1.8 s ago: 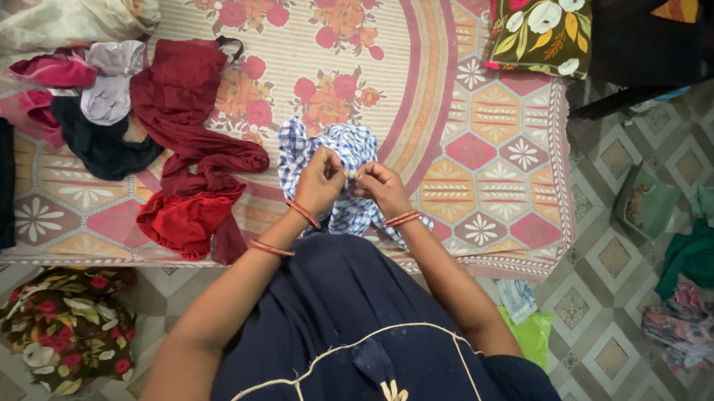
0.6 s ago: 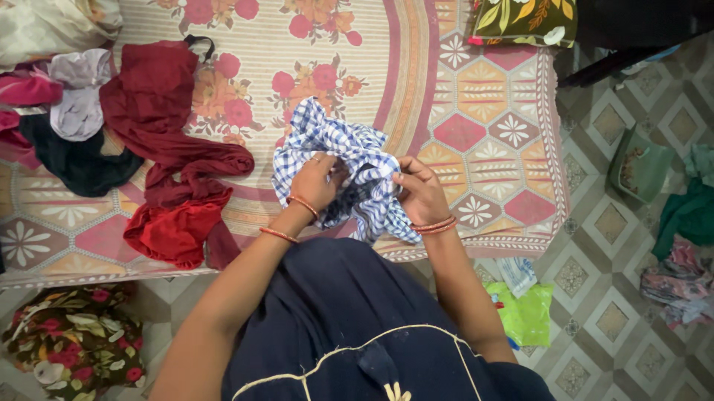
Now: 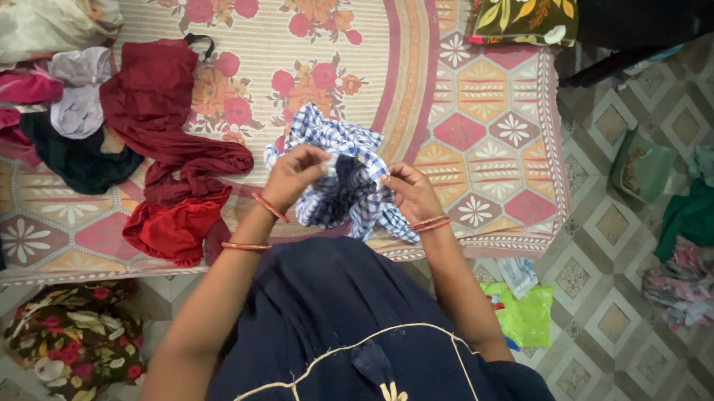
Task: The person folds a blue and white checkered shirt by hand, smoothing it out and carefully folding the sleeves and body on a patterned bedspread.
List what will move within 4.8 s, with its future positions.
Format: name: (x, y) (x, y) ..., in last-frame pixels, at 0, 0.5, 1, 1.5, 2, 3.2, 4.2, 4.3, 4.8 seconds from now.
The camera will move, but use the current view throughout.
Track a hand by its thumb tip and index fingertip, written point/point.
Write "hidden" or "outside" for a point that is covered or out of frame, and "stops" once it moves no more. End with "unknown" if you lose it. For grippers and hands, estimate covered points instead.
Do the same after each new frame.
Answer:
blue and white checkered shirt: (340, 167) (326, 161) (326, 163) (326, 162) (324, 161) (325, 165) stops
left hand: (324, 169)/(325, 162) (345, 183)/(346, 174) (342, 179)/(341, 174) (336, 183)/(338, 178) (332, 175)/(330, 177) (339, 181)/(330, 179) (340, 177)/(336, 172) (341, 178)/(336, 173) (314, 164)/(315, 151)
right hand: (386, 179)/(385, 174) (358, 183)/(359, 178) (359, 182)/(354, 180) (347, 182)/(347, 182) (341, 188)/(344, 182) (343, 192)/(346, 187) (353, 180)/(353, 181) (356, 177)/(356, 179) (338, 191)/(338, 190)

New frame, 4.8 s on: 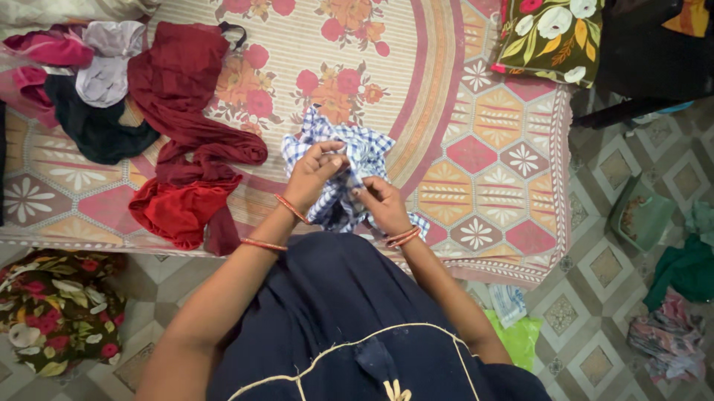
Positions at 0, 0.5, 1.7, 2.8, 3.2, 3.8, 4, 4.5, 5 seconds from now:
left hand: (336, 162)/(339, 150) (325, 175)/(321, 172) (324, 172)/(317, 170) (346, 179)/(341, 169) (345, 177)/(345, 167) (348, 178)/(345, 171) (348, 177)/(345, 171) (343, 180)/(345, 173) (342, 180)/(342, 179)
right hand: (355, 191)/(355, 191) (384, 174)/(381, 168) (378, 179)/(374, 158) (358, 175)/(357, 158) (357, 179)/(355, 161) (360, 179)/(357, 159) (360, 179)/(359, 156) (355, 181)/(359, 157) (344, 186)/(354, 169)

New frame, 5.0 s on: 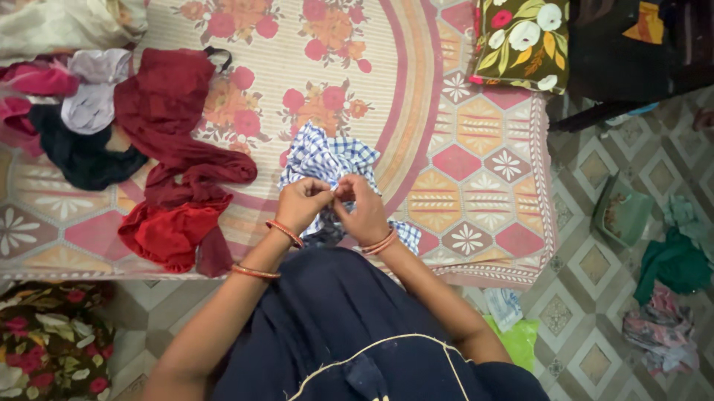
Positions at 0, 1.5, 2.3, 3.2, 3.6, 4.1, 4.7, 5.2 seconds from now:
blue and white checkered shirt: (331, 173) (334, 175) (341, 199) (320, 188) (351, 10) (336, 123) (346, 133) (352, 148)
left hand: (330, 192)/(330, 191) (323, 200)/(316, 193) (282, 216)/(276, 203) (302, 208)/(290, 199) (258, 182)/(249, 175) (279, 211)/(270, 207) (315, 209)/(306, 203) (345, 206)/(325, 192)
right hand: (332, 198)/(341, 181) (337, 199)/(343, 197) (385, 229)/(385, 226) (340, 124)/(345, 121) outside (457, 222)/(453, 216) (399, 211)/(396, 206) (414, 182)/(415, 181)

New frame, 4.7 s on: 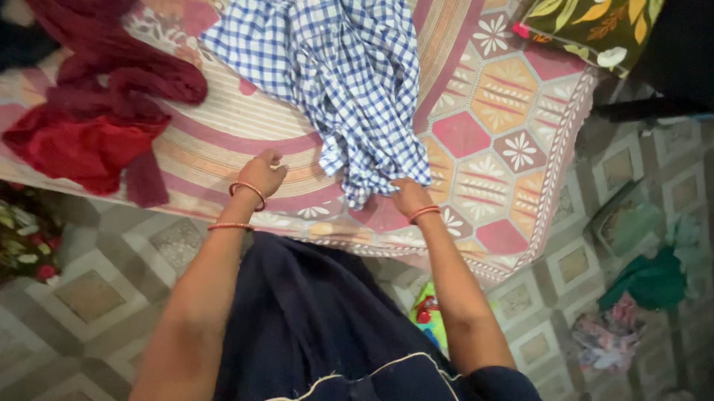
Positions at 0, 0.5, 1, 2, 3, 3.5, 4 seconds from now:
blue and white checkered shirt: (346, 78) (353, 97) (366, 100) (314, 99) (318, 106) (331, 108) (336, 110)
left hand: (286, 168)/(277, 157) (328, 167)/(309, 142) (322, 169)/(322, 147) (271, 185)/(261, 170) (265, 175)/(263, 159) (303, 151)/(311, 158) (298, 155)/(297, 136)
right hand: (393, 190)/(392, 182) (422, 154)/(424, 151) (375, 190)/(383, 178) (346, 191)/(352, 175) (353, 196)/(364, 192) (367, 174)/(364, 167) (402, 161)/(391, 160)

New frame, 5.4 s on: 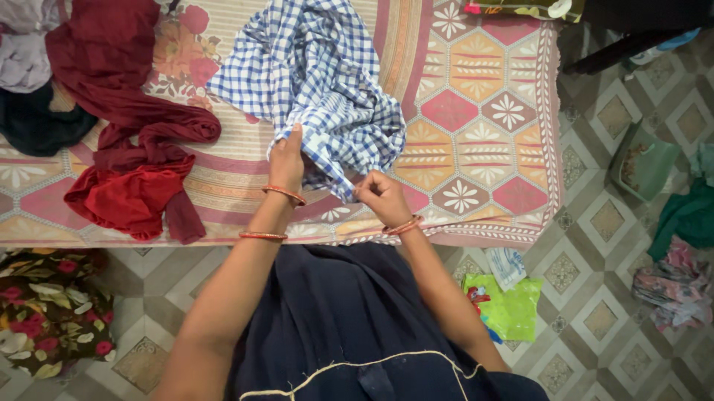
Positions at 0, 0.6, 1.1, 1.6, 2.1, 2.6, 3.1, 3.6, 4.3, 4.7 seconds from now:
blue and white checkered shirt: (315, 95) (314, 91) (323, 99) (333, 127) (442, 150) (520, 167) (568, 148) (442, 117) (419, 127) (428, 132)
left hand: (295, 126)/(304, 136) (303, 143)/(310, 136) (287, 146)/(292, 139) (290, 115)/(300, 118) (298, 160)/(294, 145) (395, 143)/(394, 115) (456, 67)/(448, 64) (366, 150)/(365, 141) (439, 139)/(435, 118) (412, 120)/(410, 116)
right hand: (356, 189)/(363, 193) (348, 188)/(369, 170) (422, 175)/(422, 174) (403, 204)/(402, 191) (563, 142)/(558, 126) outside outside (497, 182)/(505, 179) (431, 178)/(441, 179) (456, 187)/(458, 184)

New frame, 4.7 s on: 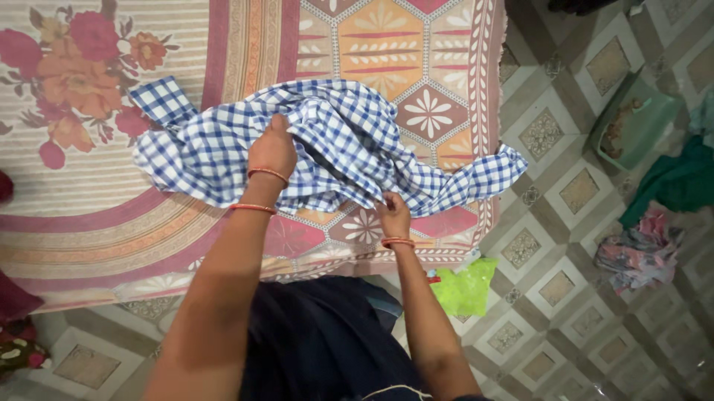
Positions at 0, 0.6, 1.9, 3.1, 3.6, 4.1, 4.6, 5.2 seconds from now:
blue and white checkered shirt: (318, 145) (280, 145) (320, 130) (433, 192) (450, 238) (389, 208) (592, 219) (406, 136)
left hand: (287, 136)/(283, 128) (217, 197)/(215, 182) (252, 130)/(253, 128) outside outside outside outside outside
right hand: (376, 203)/(380, 197) (373, 204)/(377, 191) (403, 189)/(406, 181) outside outside (594, 325)/(599, 310) outside (346, 320)/(348, 299)

